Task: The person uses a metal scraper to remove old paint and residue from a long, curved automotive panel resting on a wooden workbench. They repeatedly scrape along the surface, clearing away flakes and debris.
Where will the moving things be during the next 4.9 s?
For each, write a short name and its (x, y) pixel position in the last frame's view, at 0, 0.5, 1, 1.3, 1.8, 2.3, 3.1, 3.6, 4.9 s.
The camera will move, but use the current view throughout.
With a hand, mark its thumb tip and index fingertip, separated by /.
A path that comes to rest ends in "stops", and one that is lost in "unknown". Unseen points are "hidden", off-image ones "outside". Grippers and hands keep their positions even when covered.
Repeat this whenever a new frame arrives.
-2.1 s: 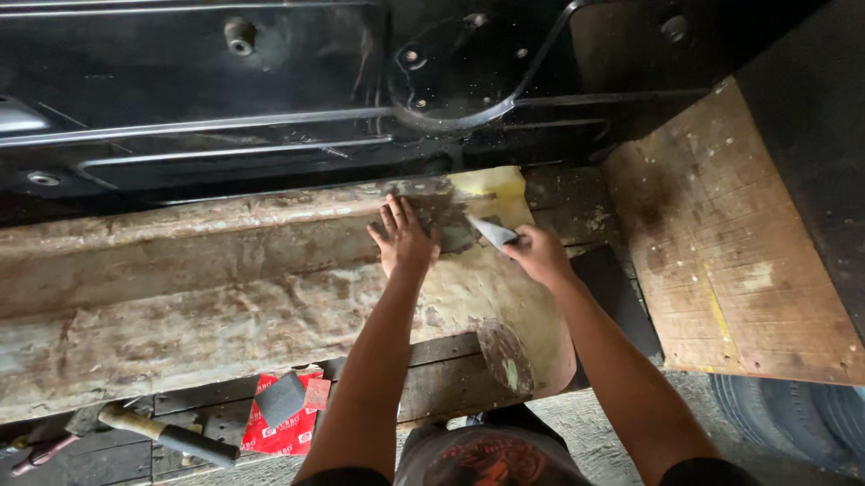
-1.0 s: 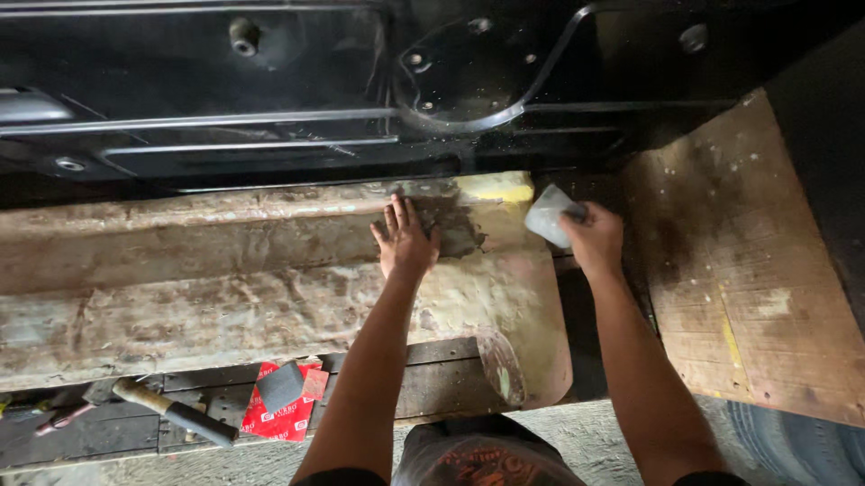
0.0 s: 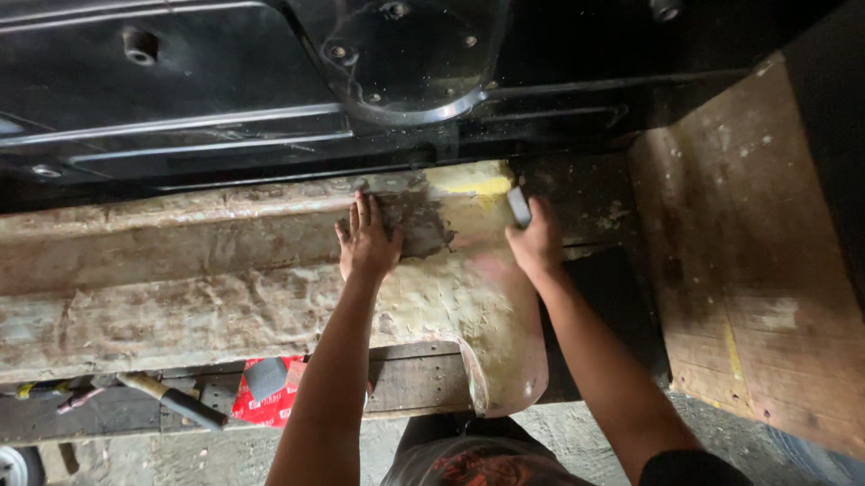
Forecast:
gray sandpaper sheet used for scraping: (519, 207) (515, 229) (543, 257) (546, 265) (550, 281) (560, 277) (537, 279) (537, 271) (583, 303)
left hand: (399, 228)/(367, 194) (442, 257)/(411, 221) (471, 278)/(443, 243) (477, 286)/(448, 252) (484, 299)/(455, 263) (490, 307)/(460, 271) (489, 308)/(464, 272) (493, 315)/(466, 280) (518, 350)/(491, 312)
right hand: (513, 219)/(523, 191) (527, 242)/(519, 224) (549, 273)/(532, 266) (549, 279)/(534, 277) (566, 290)/(541, 282) (568, 289)/(544, 268) (527, 293)/(522, 273) (512, 286)/(530, 260) (552, 314)/(573, 296)

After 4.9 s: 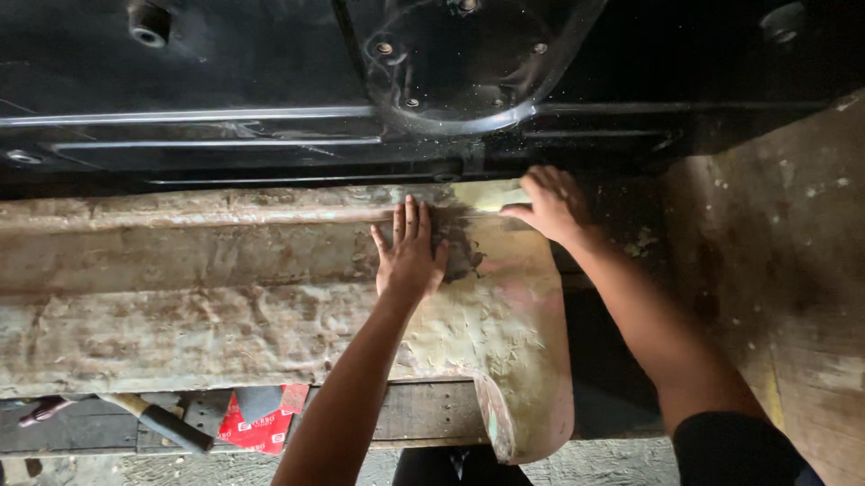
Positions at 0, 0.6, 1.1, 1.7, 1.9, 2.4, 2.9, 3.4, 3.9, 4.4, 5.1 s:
gray sandpaper sheet used for scraping: (524, 197) (505, 202) (539, 206) (546, 212) (523, 214) (568, 229) (573, 239) (557, 247) (561, 253) (565, 245) (549, 243)
left hand: (446, 242)/(420, 200) (449, 249)/(423, 208) (450, 258)/(424, 215) (460, 255)/(432, 210) (463, 256)/(434, 212) (467, 255)/(439, 214) (472, 258)/(444, 217) (480, 267)/(452, 223) (486, 272)/(455, 228) (478, 276)/(473, 222) (468, 283)/(467, 233)
right hand: (490, 211)/(514, 188) (487, 219)/(511, 190) (512, 231)/(533, 196) (518, 225)/(546, 187) (494, 237)/(516, 202) (572, 213)/(590, 192) (564, 245)/(586, 221) (560, 257)/(569, 228) (568, 264)/(558, 246) (564, 221)/(564, 219) (543, 239)/(558, 221)

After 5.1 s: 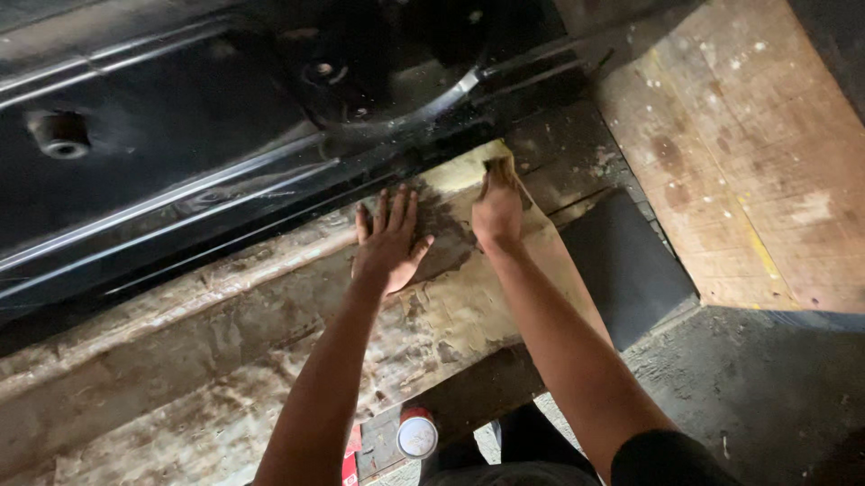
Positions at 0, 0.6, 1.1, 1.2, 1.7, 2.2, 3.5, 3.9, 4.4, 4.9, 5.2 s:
gray sandpaper sheet used for scraping: (495, 170) (508, 164) (509, 158) (502, 170) (502, 159) (499, 157) (519, 142) (516, 147) (477, 162) (502, 121) (484, 137)
left hand: (435, 238)/(415, 191) (434, 235)/(416, 189) (438, 231)/(419, 186) (438, 232)/(419, 186) (438, 232)/(419, 184) (440, 229)/(421, 182) (443, 225)/(425, 176) (448, 219)/(422, 173) (442, 211)/(414, 170) (434, 215)/(409, 174) (433, 214)/(404, 173)
right hand: (488, 168)/(495, 146) (507, 146)/(510, 143) (510, 153)/(514, 142) (489, 172)/(503, 150) (493, 161)/(492, 144) (496, 162)/(498, 143) (516, 144)/(510, 147) (514, 136)/(508, 132) (477, 165)/(469, 156) (511, 133)/(502, 123) (487, 143)/(473, 126)

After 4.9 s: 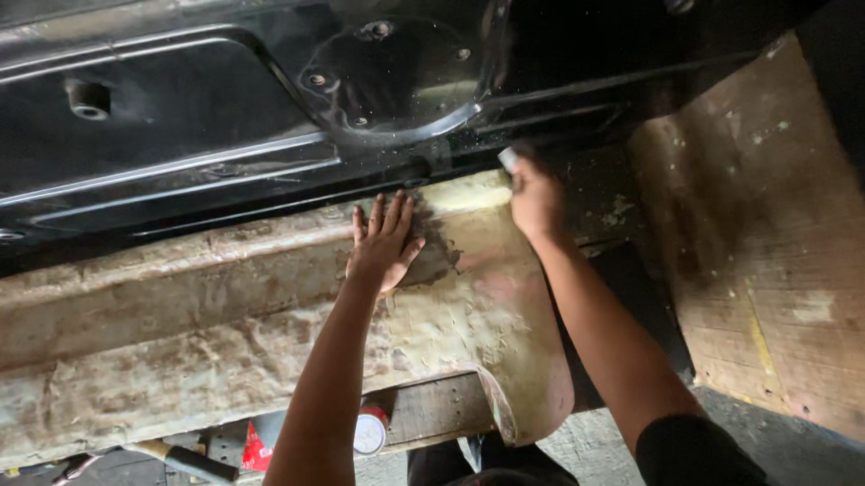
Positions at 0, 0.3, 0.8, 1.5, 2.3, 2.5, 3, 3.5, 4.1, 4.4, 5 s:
gray sandpaper sheet used for scraping: (512, 162) (490, 174) (490, 178) (409, 208) (445, 202) (461, 190) (480, 182) (542, 224) (610, 269) (606, 267) (634, 259)
left hand: (425, 239)/(410, 195) (425, 238)/(406, 193) (423, 240)/(407, 196) (413, 234)/(383, 188) (394, 239)/(381, 188) (397, 242)/(385, 193) (395, 242)/(382, 193) (392, 241)/(383, 191) (375, 223)/(359, 186) (509, 246)/(495, 182) (529, 223)/(505, 173)
right hand: (518, 175)/(512, 164) (492, 181)/(480, 161) (491, 194)/(477, 178) (421, 203)/(409, 192) (442, 195)/(423, 176) (457, 196)/(451, 170) (464, 191)/(460, 181) (503, 220)/(492, 210) (630, 267)/(625, 275) (629, 258)/(621, 267) (662, 254)/(666, 238)

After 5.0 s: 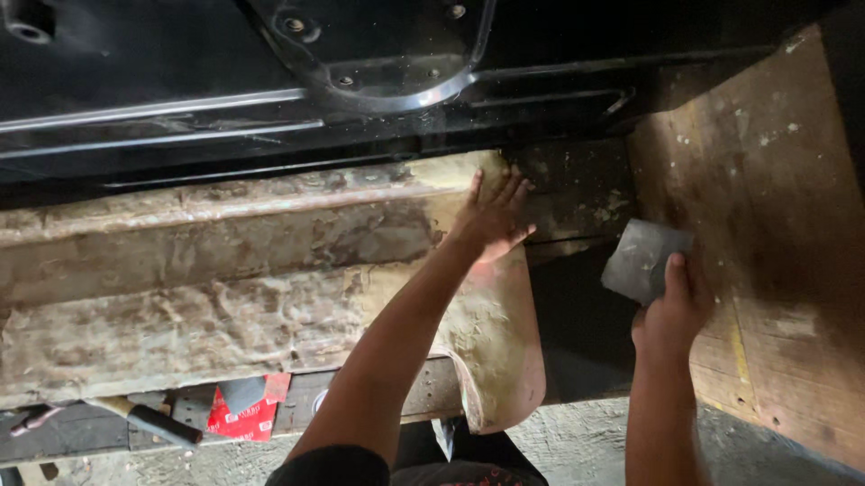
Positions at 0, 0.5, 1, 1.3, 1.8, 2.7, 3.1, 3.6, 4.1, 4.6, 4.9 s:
gray sandpaper sheet used for scraping: (645, 262) (597, 227) (476, 156) (498, 167) (485, 222) (473, 229) (471, 232) (433, 251) (486, 255) (424, 354) (457, 334)
left hand: (540, 216)/(519, 161) (457, 217)/(443, 165) (425, 209)/(404, 163) (422, 212)/(404, 168) (430, 243)/(406, 202) (414, 244)/(396, 207) (383, 268)/(357, 234) (379, 266)/(355, 232) (372, 268)/(357, 236) (338, 331)/(326, 286) (327, 336)/(312, 295)
right hand: (675, 260)/(680, 244) (613, 213)/(612, 209) (482, 168)/(467, 147) (501, 190)/(487, 175) (498, 226)/(493, 222) (475, 235)/(471, 239) (467, 236)/(456, 246) (446, 244)/(449, 261) (463, 296)/(464, 303) (451, 367)/(427, 358) (449, 355)/(445, 348)

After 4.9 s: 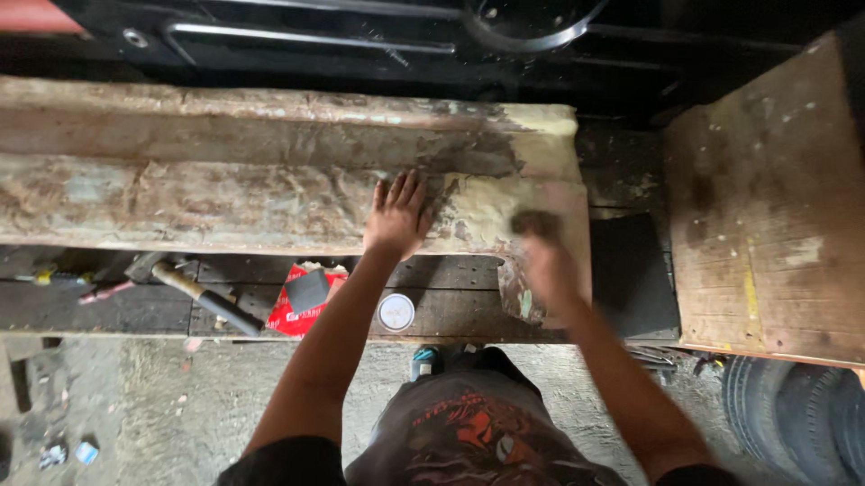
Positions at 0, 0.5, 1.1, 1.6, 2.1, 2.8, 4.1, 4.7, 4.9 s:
gray sandpaper sheet used for scraping: (535, 225) (482, 212) (551, 193) (561, 205) (562, 230) (466, 213) (399, 207) (367, 192) (376, 173)
left hand: (432, 209)/(423, 175) (424, 201)/(413, 167) (424, 202)/(414, 170) (425, 202)/(416, 170) (425, 200)/(414, 168) (411, 187)/(404, 163) (338, 181)/(327, 154) (317, 178)/(319, 157) (316, 181)/(312, 154)
right hand: (527, 242)/(521, 239) (494, 226)/(484, 223) (538, 217)/(531, 216) (554, 227)/(547, 222) (553, 253)/(549, 251) (467, 231)/(453, 211) (371, 253)/(384, 197) (340, 230)/(370, 177) (336, 204)/(373, 161)

